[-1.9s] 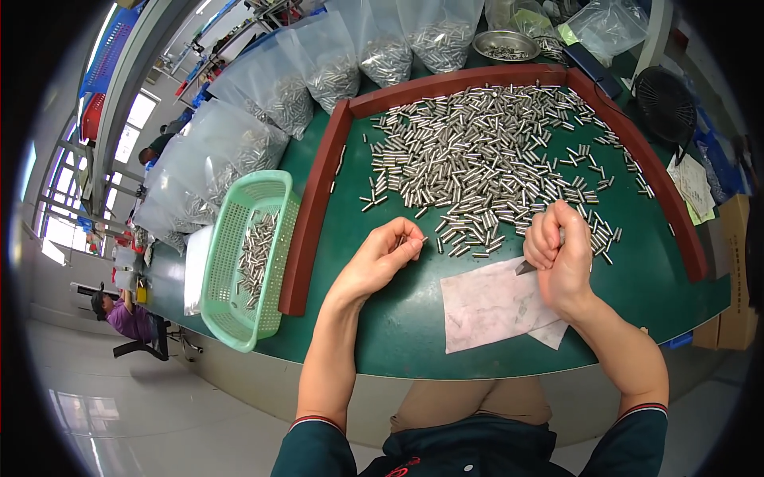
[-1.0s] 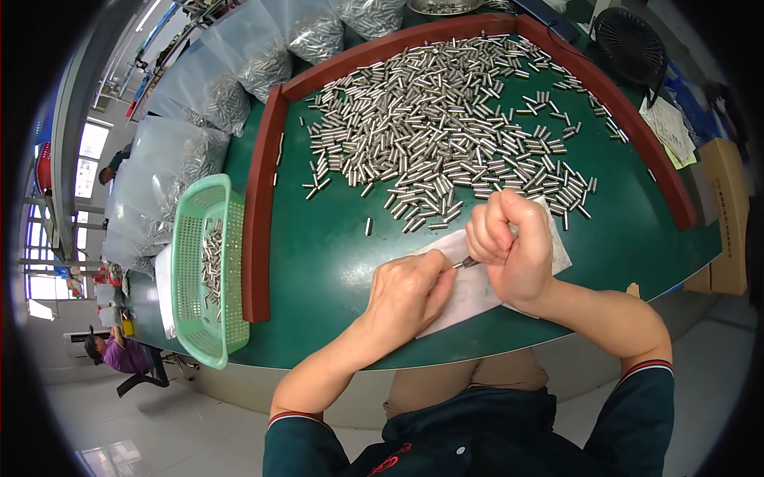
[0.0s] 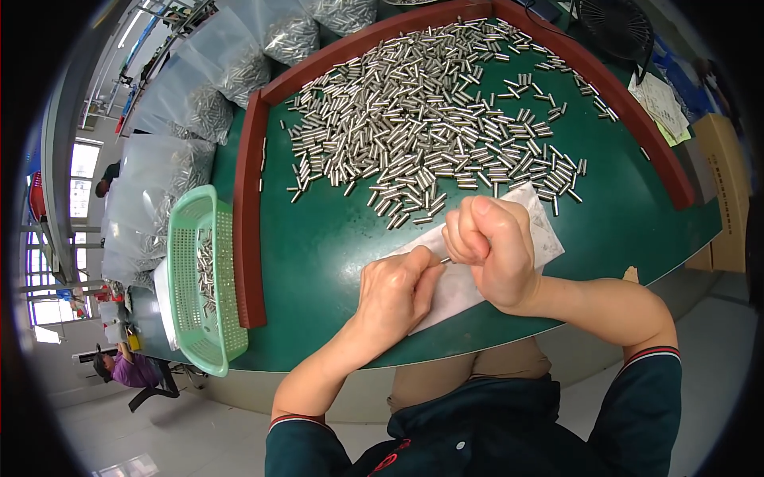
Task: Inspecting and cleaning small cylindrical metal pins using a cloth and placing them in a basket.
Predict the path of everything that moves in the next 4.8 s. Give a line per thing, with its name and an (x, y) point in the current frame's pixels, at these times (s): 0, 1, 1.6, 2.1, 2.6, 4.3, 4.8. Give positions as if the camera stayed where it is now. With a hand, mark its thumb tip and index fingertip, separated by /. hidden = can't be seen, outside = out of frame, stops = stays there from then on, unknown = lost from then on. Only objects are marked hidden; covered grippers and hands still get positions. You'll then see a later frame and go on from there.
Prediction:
small cylindrical metal pin: (444, 261) (381, 238) (412, 230) (407, 230) (395, 226) (400, 228) hidden
left hand: (431, 269)/(428, 268) (371, 219)/(381, 229) (403, 231)/(408, 234) (396, 228)/(413, 225) (384, 222)/(407, 225) (396, 231)/(410, 224) (390, 227)/(377, 225)
right hand: (473, 201)/(483, 250) (473, 186)/(489, 235) (472, 181)/(484, 233) unknown

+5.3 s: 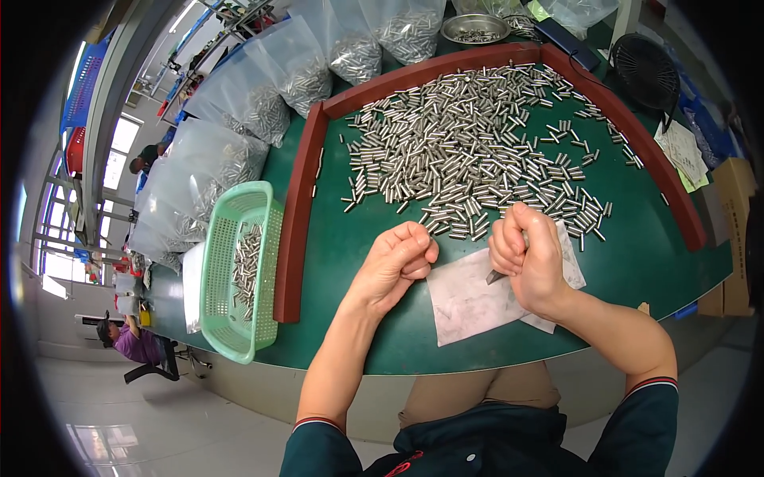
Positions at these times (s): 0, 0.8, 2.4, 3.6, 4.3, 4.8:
small cylindrical metal pin: (430, 238) (441, 241) hidden (453, 257) hidden hidden
left hand: (424, 233)/(423, 244) (431, 243)/(442, 237) unknown

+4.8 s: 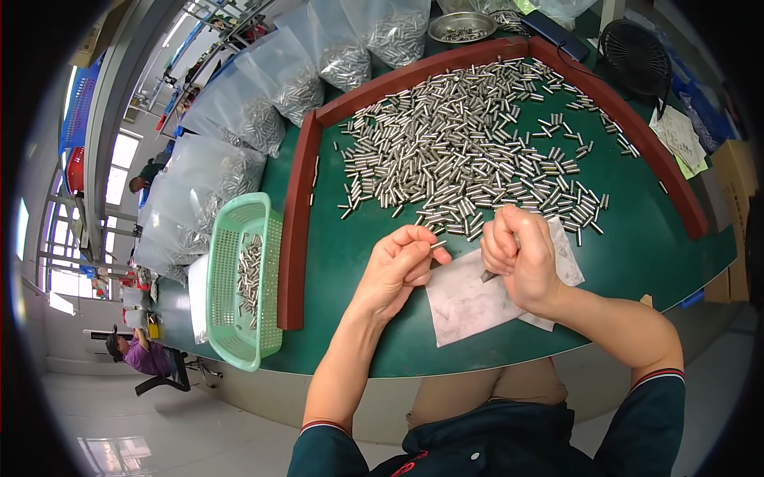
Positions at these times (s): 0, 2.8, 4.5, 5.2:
small cylindrical metal pin: (438, 244) (436, 241) (454, 268) (430, 247)
left hand: (425, 242)/(432, 237) (426, 242)/(441, 240) (446, 275)/(437, 275) (421, 244)/(426, 251)

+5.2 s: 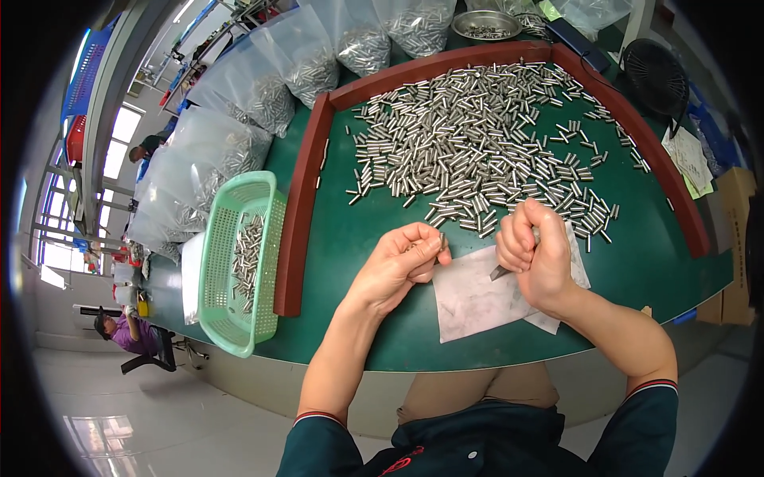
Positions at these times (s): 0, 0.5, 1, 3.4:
left hand: (433, 237)/(438, 245) (433, 234)/(442, 236) (435, 235)/(445, 239) (429, 227)/(432, 221)

